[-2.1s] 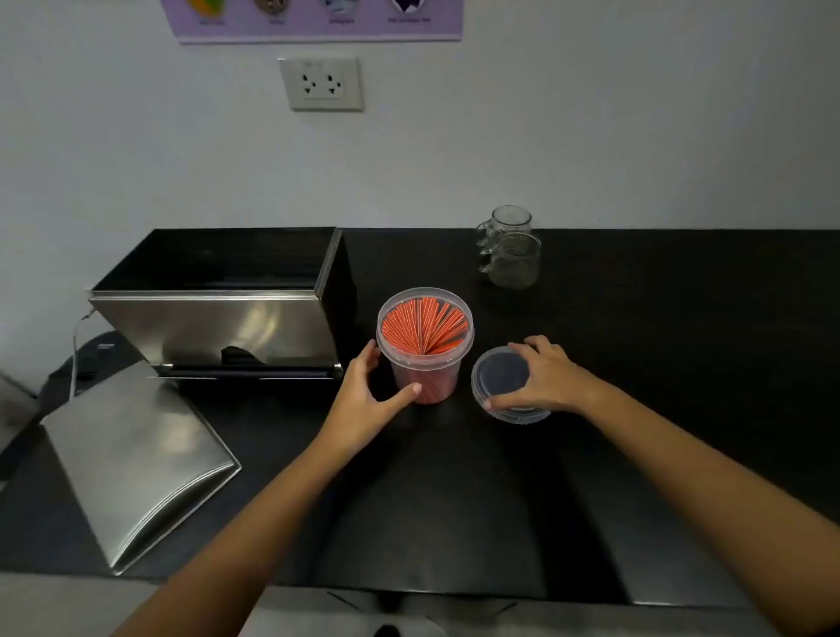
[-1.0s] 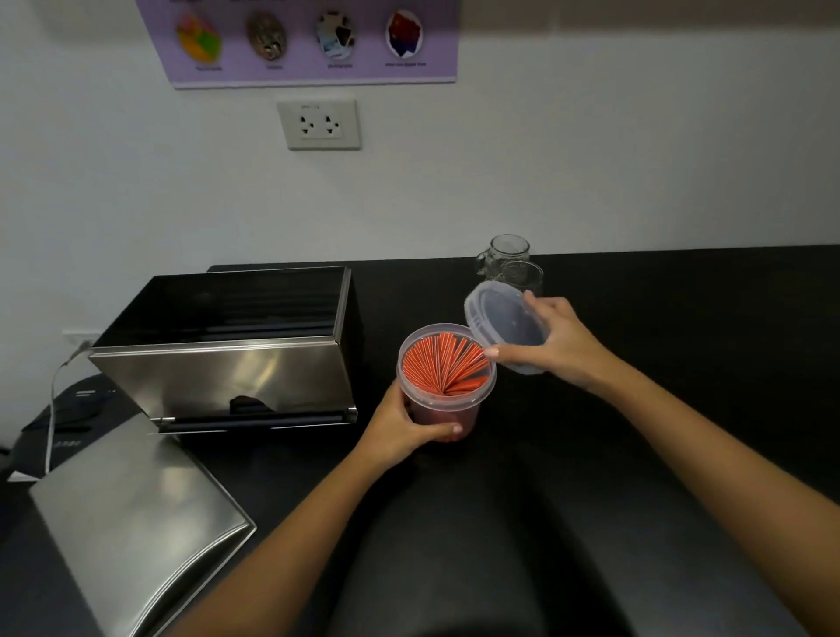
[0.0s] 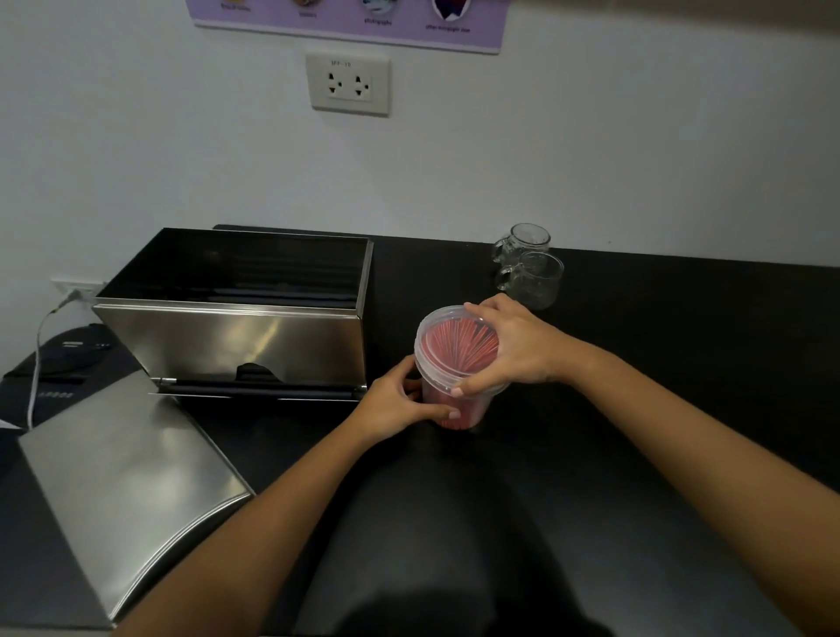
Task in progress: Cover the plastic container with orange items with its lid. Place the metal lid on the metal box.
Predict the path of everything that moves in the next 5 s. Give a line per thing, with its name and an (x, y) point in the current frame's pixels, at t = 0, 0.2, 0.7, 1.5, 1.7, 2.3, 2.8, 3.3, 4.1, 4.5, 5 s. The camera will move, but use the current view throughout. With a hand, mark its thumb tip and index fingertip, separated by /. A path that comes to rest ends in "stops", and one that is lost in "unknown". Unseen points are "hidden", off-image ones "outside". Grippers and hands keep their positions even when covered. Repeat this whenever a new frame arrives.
left hand: (458, 416)/(441, 353) (459, 417)/(443, 353) (459, 416)/(441, 352) (460, 417)/(442, 356) (457, 416)/(440, 358) (457, 418)/(440, 356) (461, 419)/(437, 361) (461, 428)/(439, 371) (350, 468)/(359, 450) (206, 472)/(217, 469) (85, 467)/(103, 459)
right hand: (452, 392)/(460, 300) (455, 388)/(460, 296) (451, 396)/(461, 299) (461, 390)/(428, 304) (445, 388)/(434, 307) (461, 396)/(447, 302) (449, 396)/(454, 304) (451, 399)/(455, 299) (383, 368)/(382, 316) (247, 425)/(252, 390) (209, 476)/(222, 443)

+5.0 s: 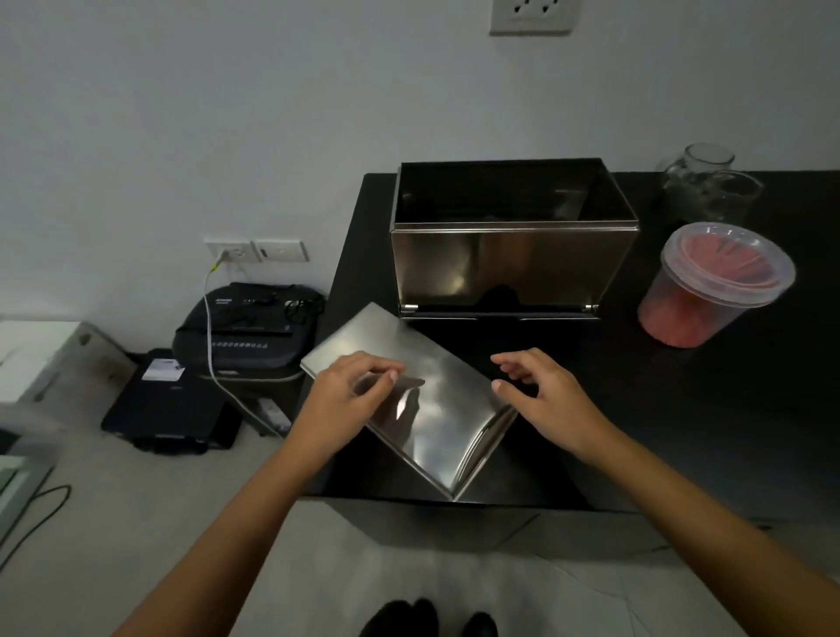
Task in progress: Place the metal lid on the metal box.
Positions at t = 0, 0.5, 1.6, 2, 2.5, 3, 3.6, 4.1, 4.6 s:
curved stainless steel lid: (412, 398) (412, 397) (403, 397) (394, 394) (367, 378) (377, 262) (531, 166) (527, 168) (511, 186)
left hand: (395, 376)/(405, 369) (356, 340)/(340, 318) (369, 350)/(341, 326) (359, 357)/(333, 328) (311, 331)/(295, 306) (300, 224)/(286, 201) (411, 143)/(405, 128) (427, 136)/(407, 141) (421, 157)/(405, 165)
right hand: (492, 384)/(486, 358) (485, 387)/(518, 365) (471, 398)/(513, 395) (466, 393)/(512, 380) (429, 355)/(468, 345) (437, 249)/(526, 190) (643, 106)/(646, 118) (616, 126)/(604, 145) (589, 144)/(588, 163)

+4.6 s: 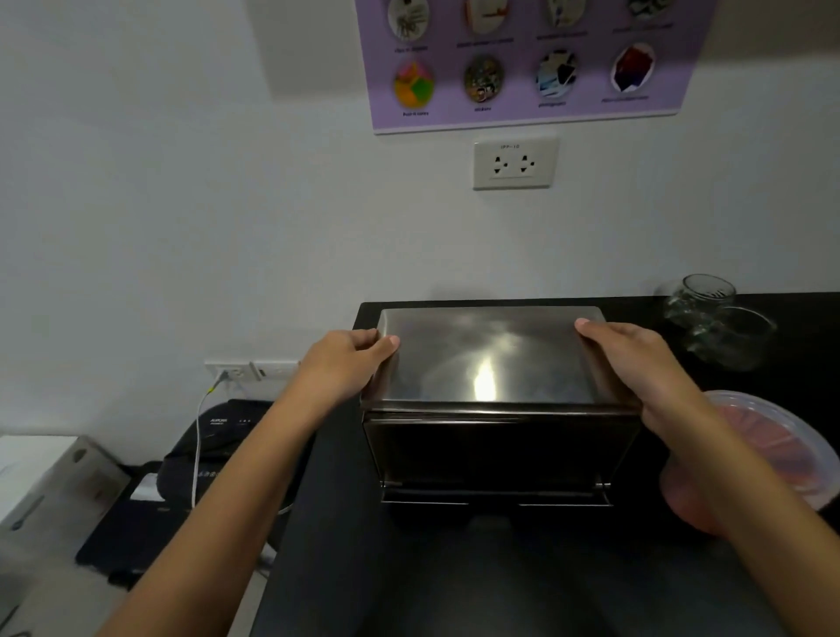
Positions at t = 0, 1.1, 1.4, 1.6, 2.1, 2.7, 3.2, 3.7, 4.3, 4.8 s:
left hand: (398, 334)/(385, 332) (397, 336)/(384, 331) (397, 336)/(387, 337) (397, 337)/(384, 335) (390, 374)/(373, 357) (387, 394)/(371, 369) (382, 398)/(372, 379) (393, 328)/(405, 355) (396, 329)/(403, 346) (396, 325)/(404, 342)
right hand: (575, 316)/(578, 325) (570, 320)/(579, 328) (571, 320)/(576, 331) (569, 319)/(578, 330) (603, 354)/(587, 359) (619, 383)/(600, 376) (617, 388)/(607, 371) (585, 319)/(576, 341) stops

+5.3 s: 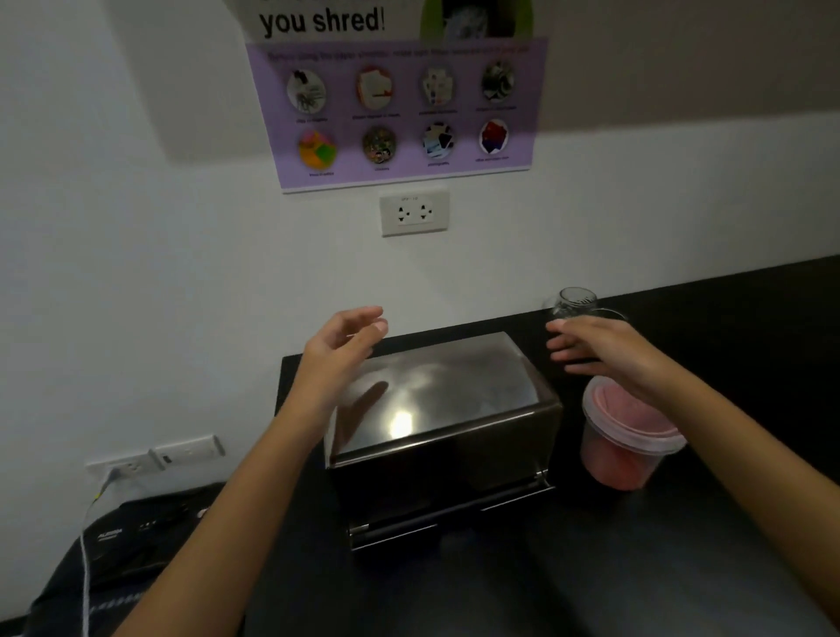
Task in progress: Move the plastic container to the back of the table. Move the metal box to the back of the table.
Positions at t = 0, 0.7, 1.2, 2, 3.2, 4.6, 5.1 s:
clear plastic container of orange sticks: (630, 439) (630, 439) (630, 439) (598, 396) (535, 328) (539, 322) (539, 322)
round clear plastic lid: (637, 410) (637, 410) (637, 410) (595, 376) (532, 308) (541, 300) (541, 300)
left hand: (384, 326)/(386, 312) (592, 349)/(591, 328) (693, 416)/(607, 372) (643, 422)/(571, 387) (563, 340)/(516, 322) (587, 375)/(575, 362) (643, 461)/(648, 445)
right hand: (554, 323)/(544, 324) (647, 312)/(627, 310) (654, 377)/(639, 372) (635, 373)/(632, 344) (635, 375)/(630, 342) (632, 373)/(633, 342) (629, 412)/(612, 384)

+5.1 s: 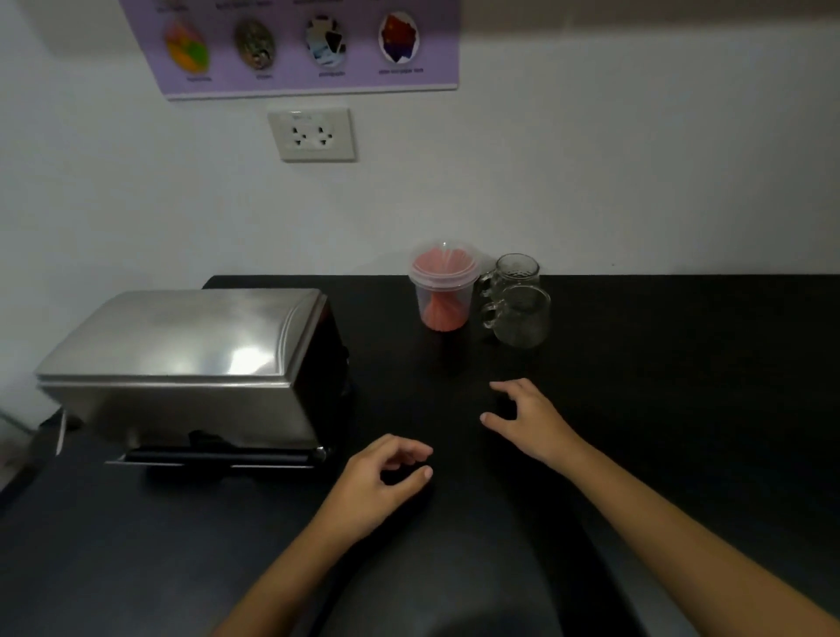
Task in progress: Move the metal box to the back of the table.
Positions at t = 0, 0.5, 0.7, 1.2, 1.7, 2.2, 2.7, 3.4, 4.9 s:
curved stainless steel lid: (190, 336) (190, 336) (190, 336) (213, 336) (221, 322) (253, 271) (277, 246) (279, 227) (276, 224)
stainless steel dispenser box: (199, 387) (199, 387) (199, 387) (217, 387) (227, 372) (259, 315) (282, 286) (285, 266) (280, 262)
left hand: (429, 472)/(435, 456) (173, 506)/(167, 473) (85, 464)/(51, 415) (108, 429)/(131, 387) (137, 406)/(151, 382) (177, 341)/(196, 321) (212, 310)/(222, 292) (226, 289)/(234, 272) (328, 347)/(334, 333)
right hand: (477, 414)/(488, 377) (336, 442)/(356, 394) (291, 434)/(335, 378) (259, 428)/(318, 377) (267, 411)/(303, 378) (300, 346)/(325, 320) (318, 311)/(347, 291) (322, 287)/(344, 274) (463, 373)/(478, 360)

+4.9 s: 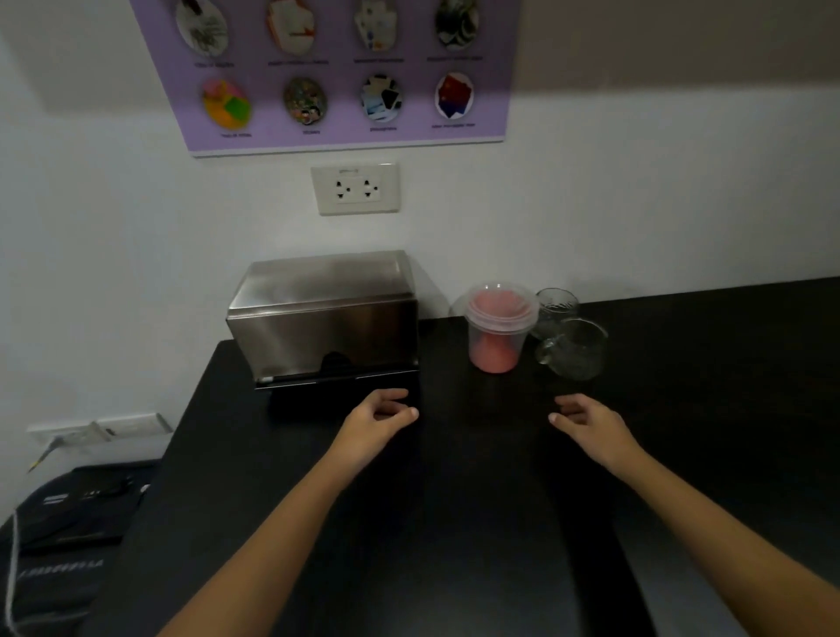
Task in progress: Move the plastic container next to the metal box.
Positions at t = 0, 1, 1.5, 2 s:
clear plastic container of orange sticks: (499, 330) (499, 330) (490, 325) (478, 319)
round clear plastic lid: (500, 305) (500, 305) (491, 302) (478, 297)
left hand: (415, 409)/(409, 392) (486, 353)/(454, 327) (479, 333)/(456, 315) (467, 327)/(445, 313)
right hand: (549, 415)/(553, 398) (537, 297)/(537, 291) (522, 302)/(515, 300) (512, 298)/(507, 296)

